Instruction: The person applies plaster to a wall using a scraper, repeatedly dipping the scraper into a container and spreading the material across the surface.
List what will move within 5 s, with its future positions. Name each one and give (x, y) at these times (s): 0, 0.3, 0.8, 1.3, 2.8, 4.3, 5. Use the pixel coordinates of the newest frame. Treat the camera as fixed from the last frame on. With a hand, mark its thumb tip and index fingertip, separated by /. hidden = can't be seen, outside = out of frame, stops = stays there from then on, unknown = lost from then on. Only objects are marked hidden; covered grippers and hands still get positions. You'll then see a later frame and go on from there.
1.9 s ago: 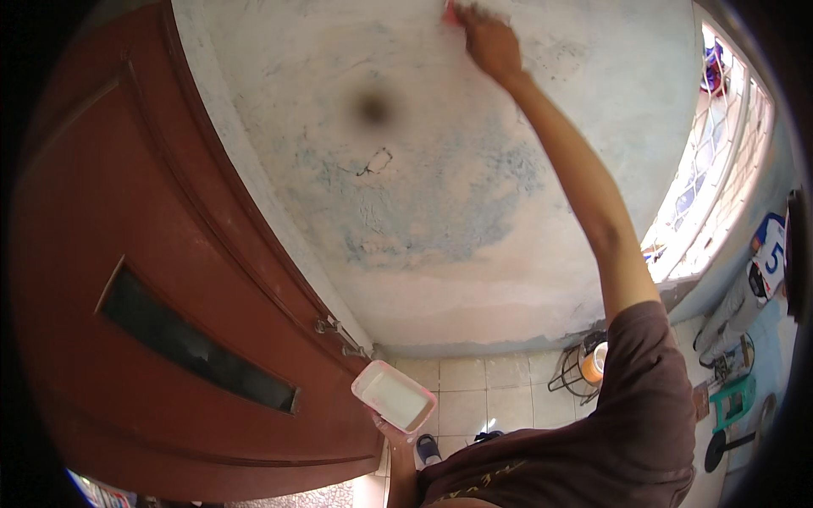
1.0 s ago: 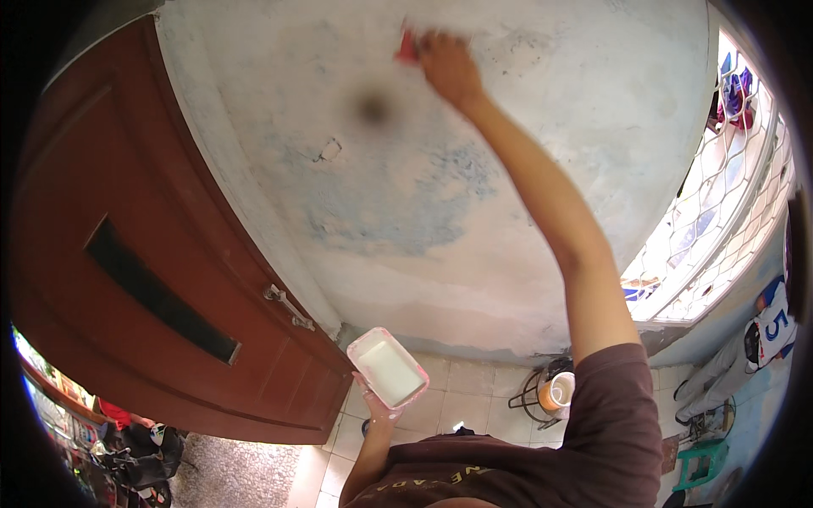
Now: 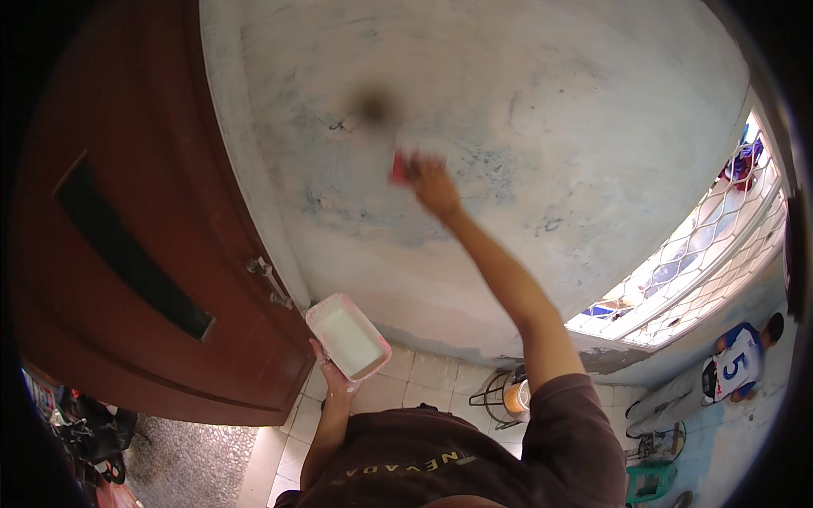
pink plastic plaster container: (348, 338) (317, 327) (303, 317) (295, 319) (379, 339) (414, 363) (426, 368)
red plastic scraper: (404, 168) (366, 165) (328, 144) hidden (405, 310) (430, 342) (446, 351)
left hand: (308, 343)/(333, 324) (285, 325)/(309, 311) (271, 310)/(296, 302) (264, 307)/(292, 301) (347, 331)/(377, 316) (386, 359)/(405, 342) (400, 361)/(422, 347)
right hand: (415, 179)/(409, 164) (384, 170)/(373, 159) (346, 153)/(338, 136) (302, 6)/outside (405, 322)/(410, 318) (435, 354)/(430, 336) (451, 359)/(453, 351)

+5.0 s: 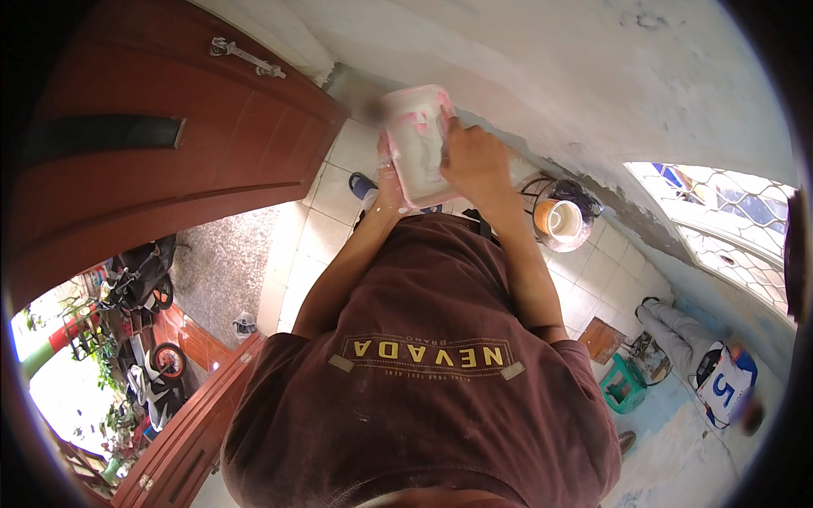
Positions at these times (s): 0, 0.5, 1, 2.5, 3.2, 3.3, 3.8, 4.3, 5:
pink plastic plaster container: (419, 146) (415, 141) (411, 142) (395, 150) (392, 157) (391, 155) (393, 157) (403, 154) (404, 156)
red plastic scraper: (445, 131) (438, 133) (427, 136) (406, 137) (409, 139) (417, 134) (404, 140) (413, 147) (424, 152)
left hand: (382, 131)/(423, 117) (378, 130)/(422, 115) (372, 131)/(414, 115) (354, 138)/(395, 118) (359, 146)/(391, 119) (359, 142)/(390, 115) (358, 142)/(397, 119) (358, 139)/(405, 117) (357, 144)/(407, 125)
right hand: (448, 143)/(456, 132) (443, 147)/(452, 130) (438, 150)/(440, 129) (407, 161)/(415, 142) (410, 163)/(421, 142) (413, 159)/(427, 139) (409, 162)/(417, 138) (421, 151)/(430, 137) (426, 160)/(443, 141)

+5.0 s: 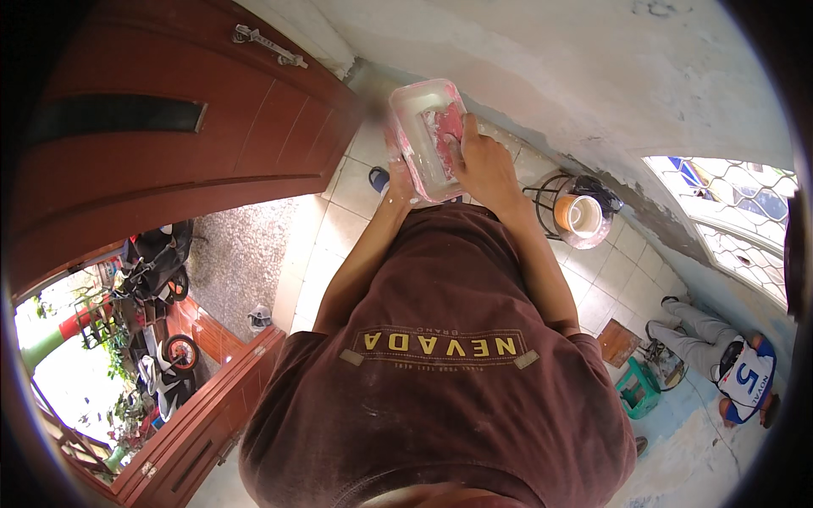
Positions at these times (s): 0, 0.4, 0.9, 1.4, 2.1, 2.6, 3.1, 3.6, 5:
pink plastic plaster container: (427, 140) (427, 141) (425, 137) (418, 133) (414, 143) (414, 145) (408, 137) (406, 140) (403, 152)
red plastic scraper: (447, 135) (438, 146) (472, 122) (448, 128) (422, 143) (445, 128) (436, 121) (411, 141) (417, 135)
left hand: (380, 127)/(430, 110) (384, 128)/(429, 113) (375, 130)/(420, 113) (372, 127)/(417, 107) (380, 132)/(419, 118) (371, 131)/(416, 116) (378, 128)/(410, 112) stops
right hand: (450, 142)/(466, 124) (448, 152)/(462, 127) (478, 126)/(489, 123) (448, 140)/(461, 130) (439, 159)/(444, 135) (445, 132)/(457, 127) (439, 137)/(448, 125) (429, 159)/(437, 122) (426, 149)/(435, 109)

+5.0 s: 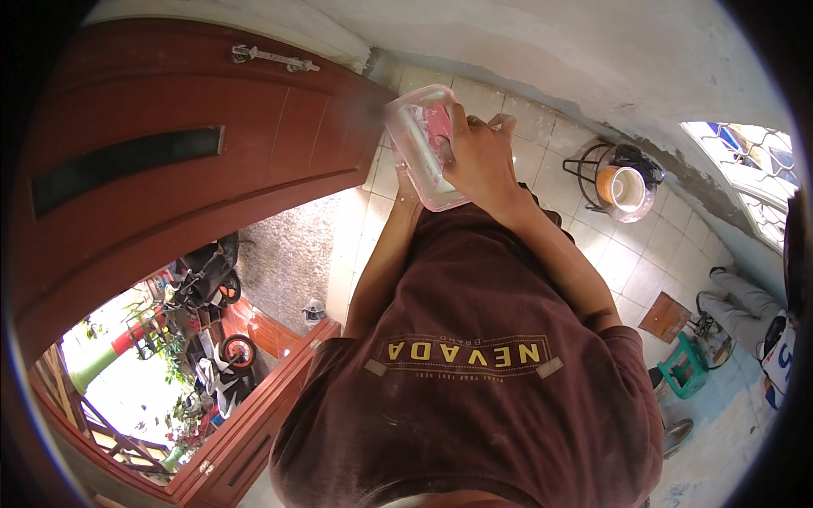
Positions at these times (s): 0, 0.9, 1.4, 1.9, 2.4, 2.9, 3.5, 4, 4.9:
pink plastic plaster container: (428, 147) (437, 144) (416, 135) (394, 116) (359, 109) (305, 122) (317, 116) (335, 107) (370, 100)
red plastic scraper: (437, 131) (445, 143) (475, 106) (433, 62) hidden hidden hidden hidden hidden
left hand: (401, 129)/(426, 105) (397, 127)/(441, 109) (384, 132)/(416, 114) (363, 105)/(392, 92) (336, 102)/(359, 94) (281, 110)/(307, 97) (292, 106)/(317, 96) (306, 98)/(332, 91) (335, 91)/(364, 83)
right hand: (449, 144)/(451, 101) (454, 146)/(462, 119) (494, 114)/(475, 102) (452, 70)/(434, 53) unknown

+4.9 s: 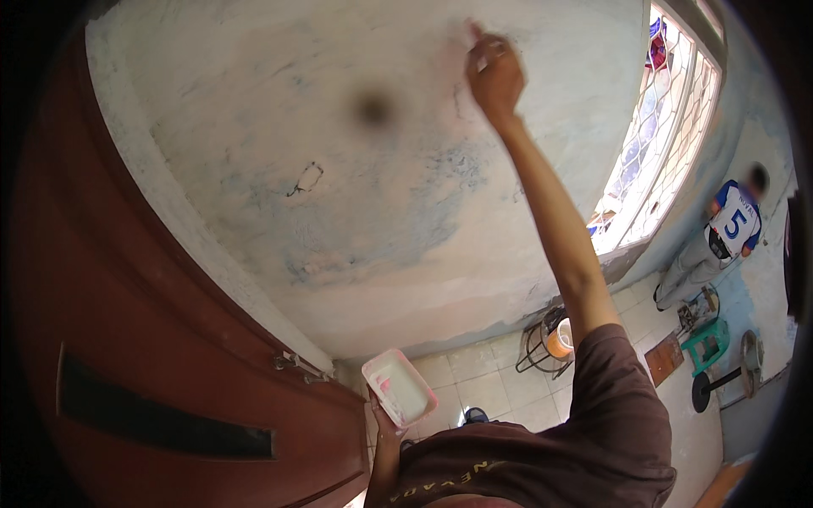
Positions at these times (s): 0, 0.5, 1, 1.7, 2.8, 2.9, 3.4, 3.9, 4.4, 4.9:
pink plastic plaster container: (399, 387) (399, 393) (396, 394) (438, 385) (443, 377) (444, 375) (426, 397) (407, 444) (400, 448) (398, 438)
red plastic scraper: (479, 38) (327, 168) (415, 115) (442, 132) (517, 73) (497, 63) (428, 310) (410, 434) (395, 454) (423, 415)
left hand: (367, 389)/(388, 376) (373, 397)/(390, 382) (370, 397)/(385, 380) (413, 386)/(429, 371) (420, 382)/(436, 364) (420, 379)/(436, 361) (397, 405)/(407, 380) (373, 459)/(390, 422) (368, 467)/(385, 433) (359, 452)/(377, 426)
right hand: (465, 54)/(460, 38) (349, 174)/(336, 155) (429, 132)/(424, 111) (457, 149)/(455, 132) (516, 97)/(515, 78) (501, 90)/(501, 66) (448, 299)/(442, 295) (416, 435)/(418, 429) (404, 450)/(406, 444) (429, 409)/(415, 415)

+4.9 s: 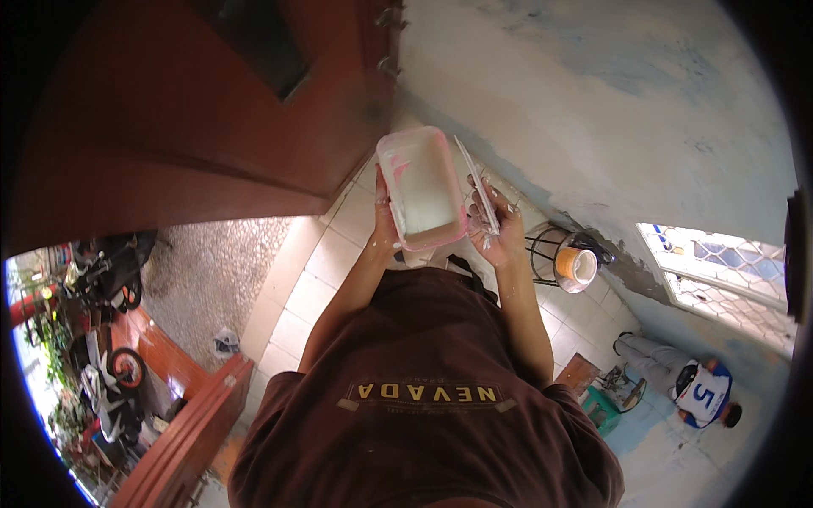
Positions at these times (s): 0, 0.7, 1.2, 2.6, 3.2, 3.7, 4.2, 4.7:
pink plastic plaster container: (422, 188) (466, 157) (497, 142) (418, 119) (417, 127) (416, 129) (424, 129) (429, 128)
red plastic scraper: (478, 185) hidden outside hidden hidden hidden outside hidden
left hand: (373, 171)/(412, 160) (436, 134)/(467, 134) (470, 121)/(497, 122) (383, 99)/(418, 99) (381, 102)/(418, 104) (379, 103)/(415, 103) (390, 106)/(423, 108) (405, 107)/(435, 107)

